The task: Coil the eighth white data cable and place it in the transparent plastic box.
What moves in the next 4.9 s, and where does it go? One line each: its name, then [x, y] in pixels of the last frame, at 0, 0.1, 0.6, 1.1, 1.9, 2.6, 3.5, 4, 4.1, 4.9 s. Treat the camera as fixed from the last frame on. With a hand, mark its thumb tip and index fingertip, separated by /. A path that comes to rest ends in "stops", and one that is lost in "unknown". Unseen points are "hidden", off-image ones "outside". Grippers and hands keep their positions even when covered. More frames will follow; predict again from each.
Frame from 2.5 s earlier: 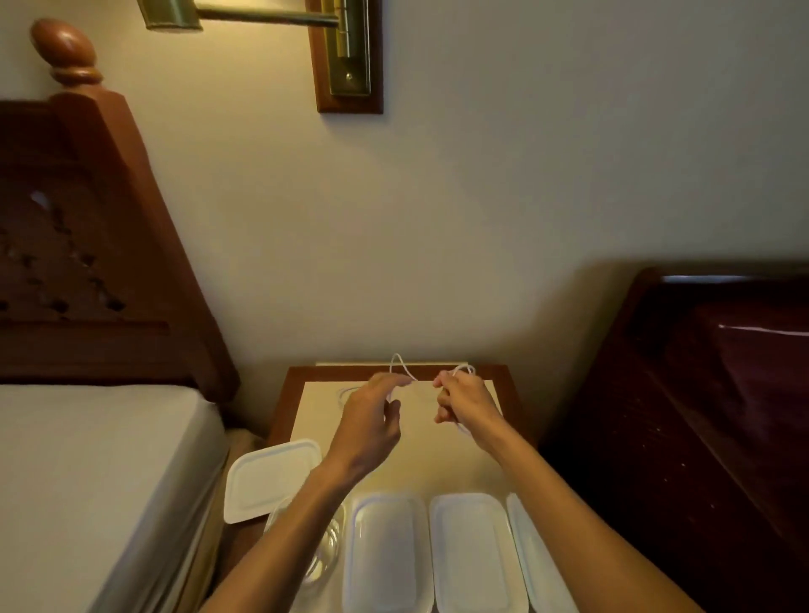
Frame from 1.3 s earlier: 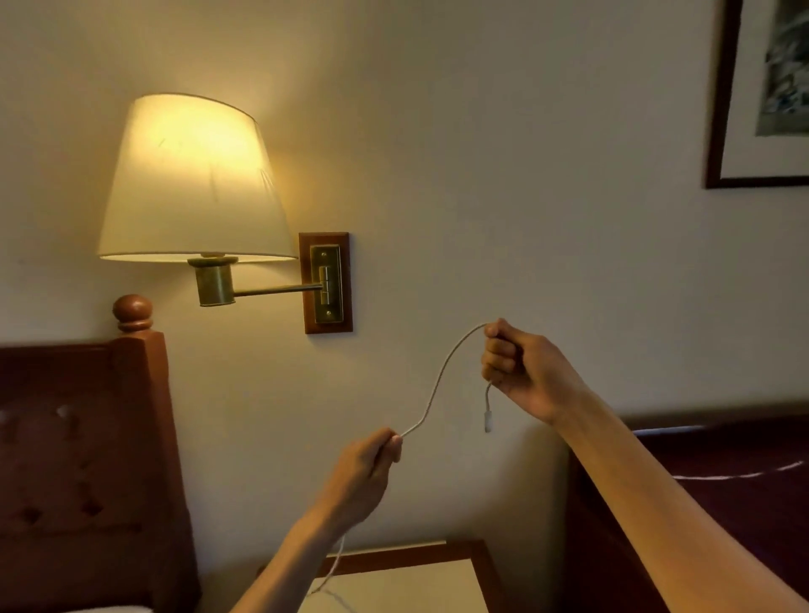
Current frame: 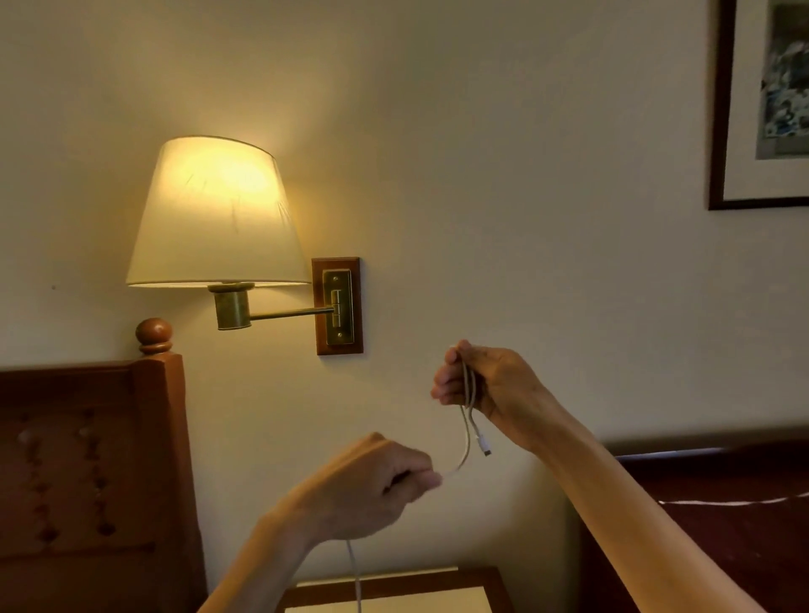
white data cable: [468, 430] [460, 414] [413, 414] [452, 398] [421, 442] [447, 413] [403, 443] [398, 440] [394, 434] [401, 442]
left hand: [442, 472]/[414, 500] [442, 442]/[426, 472] [404, 371]/[404, 389] [365, 433]/[359, 464] [408, 407]/[407, 419] [391, 493]/[373, 518] [375, 410]/[389, 398] [418, 435]/[416, 444] [413, 439]/[407, 447] [379, 448]/[390, 418]
right hand: [460, 340]/[443, 363] [446, 356]/[430, 384] [424, 376]/[411, 412] [472, 366]/[476, 380] [426, 404]/[409, 444] [451, 373]/[439, 400] [414, 409]/[421, 429] [404, 398]/[401, 434] [402, 392]/[398, 430] [408, 399]/[411, 430]

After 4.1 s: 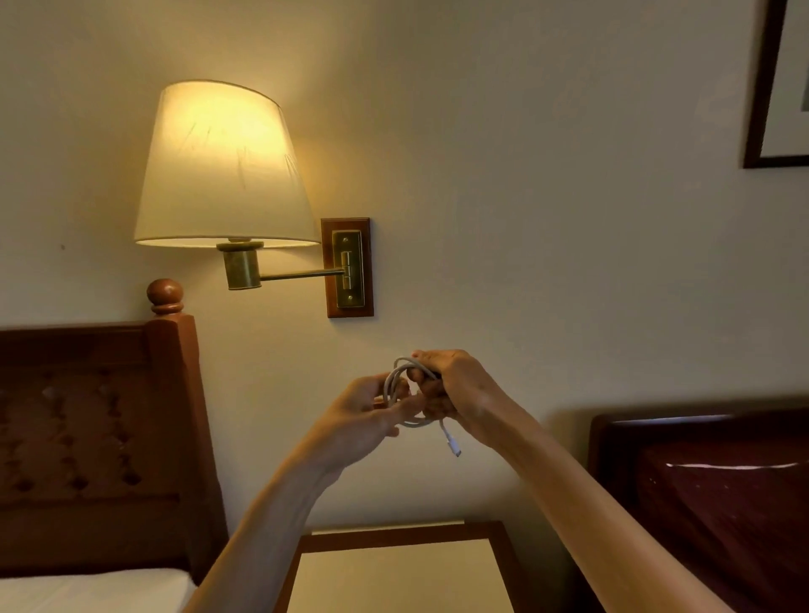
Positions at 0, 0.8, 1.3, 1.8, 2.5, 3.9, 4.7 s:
white data cable: [408, 392] [416, 400] [408, 391] [394, 391] [395, 399] [373, 417] outside
left hand: [428, 397]/[421, 405] [394, 405]/[404, 377] [397, 359]/[408, 398] [373, 363]/[391, 393] [371, 369]/[383, 405] [348, 392]/[357, 422] outside
right hand: [416, 351]/[413, 388] [423, 358]/[426, 388] [412, 344]/[405, 379] [435, 391]/[429, 397] [409, 415]/[403, 405] [415, 451]/[418, 438] outside

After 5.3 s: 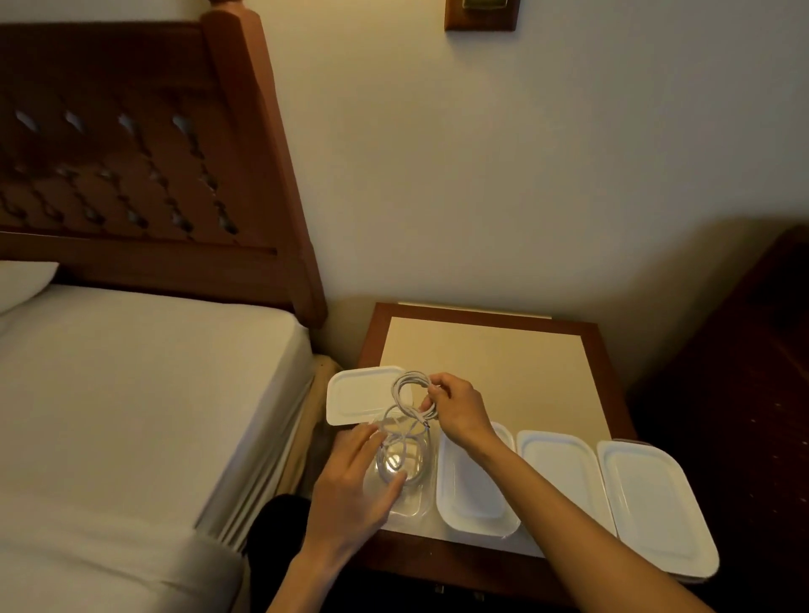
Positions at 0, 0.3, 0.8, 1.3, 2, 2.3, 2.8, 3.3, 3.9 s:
white data cable: [413, 393] [399, 422] [438, 383] [434, 413] [414, 404] [397, 446] [402, 458] [399, 458] [389, 462]
left hand: [406, 472]/[389, 432] [393, 484]/[387, 470] [407, 482]/[387, 476] [407, 472]/[380, 424] [420, 481]/[389, 434] [399, 478]/[414, 458] [394, 468]/[393, 441] [391, 475]/[390, 452] [338, 394]/[323, 392]
right hand: [435, 381]/[422, 385] [414, 400]/[403, 406] [457, 376]/[442, 381] [452, 400]/[439, 412] [434, 396]/[422, 404] [406, 431]/[404, 430] [412, 438]/[405, 445] [402, 478]/[404, 466] [395, 491]/[411, 463]

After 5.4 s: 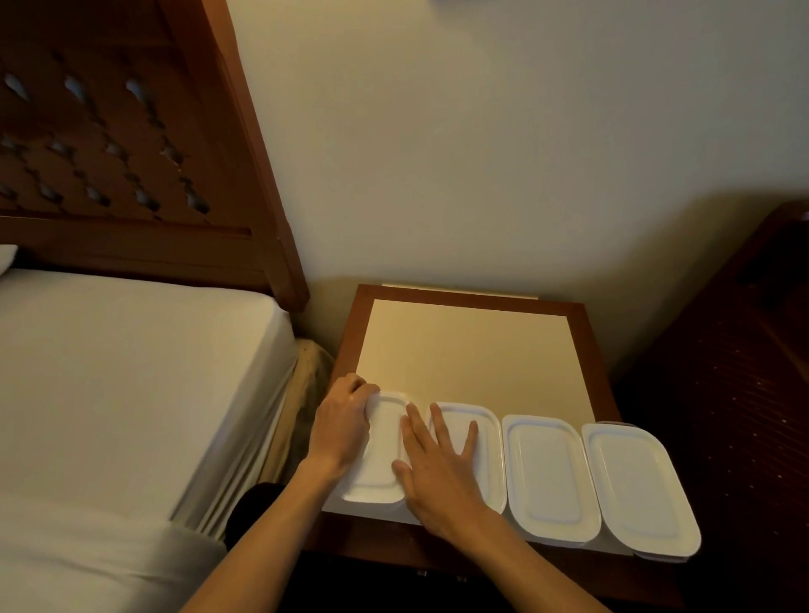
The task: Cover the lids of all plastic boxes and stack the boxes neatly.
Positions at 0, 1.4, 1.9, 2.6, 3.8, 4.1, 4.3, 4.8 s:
white plastic lid: [378, 446] [397, 447] [395, 443] [402, 449] [414, 493] [417, 506] [417, 507] [427, 483]
transparent plastic box: [378, 473] [378, 473] [378, 473] [405, 472] [415, 502] [418, 510] [416, 508] [427, 487]
plastic box with white lid: [470, 456] [470, 456] [466, 454] [494, 411] [416, 428] [412, 440] [413, 442] [424, 420]
left hand: [370, 403]/[376, 389] [392, 416]/[387, 376] [401, 421]/[387, 380] [380, 421]/[370, 395] [416, 412]/[411, 421] [413, 415]/[407, 418] [414, 418]/[408, 419] [426, 401]/[410, 395]
right hand: [394, 451]/[403, 404] [450, 444]/[449, 398] [434, 484]/[442, 416] [457, 451]/[464, 406] [404, 444]/[395, 439] [447, 391]/[460, 402] [449, 395]/[441, 431] [451, 374]/[450, 401]

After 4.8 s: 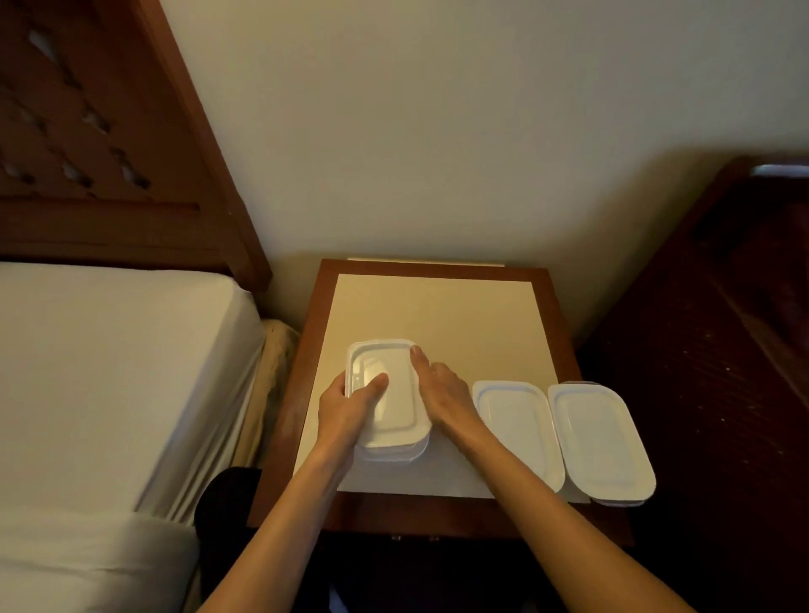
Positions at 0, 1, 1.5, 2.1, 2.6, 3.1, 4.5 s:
transparent plastic box: [391, 459] [433, 446] [433, 446] [433, 446] [433, 446] [436, 447] [373, 283]
plastic box with white lid: [387, 394] [428, 395] [431, 409] [433, 424] [433, 424] [435, 427] [372, 277]
plastic box with white lid: [521, 432] [495, 356] [454, 381] [464, 416] [464, 416] [463, 430] [366, 217]
plastic box with white lid: [600, 442] [600, 442] [600, 442] [573, 389] [442, 346] [440, 347] [367, 226]
left hand: [388, 375]/[373, 370] [398, 346]/[418, 365] [378, 413]/[367, 382] [380, 414]/[367, 380] [380, 414]/[366, 381] [398, 354]/[415, 357] [342, 290]/[336, 289]
right hand: [412, 347]/[414, 373] [445, 421]/[453, 354] [392, 416]/[431, 338] [520, 373]/[587, 332] [388, 333]/[454, 286] [463, 445]/[469, 449] [418, 263]/[412, 278]

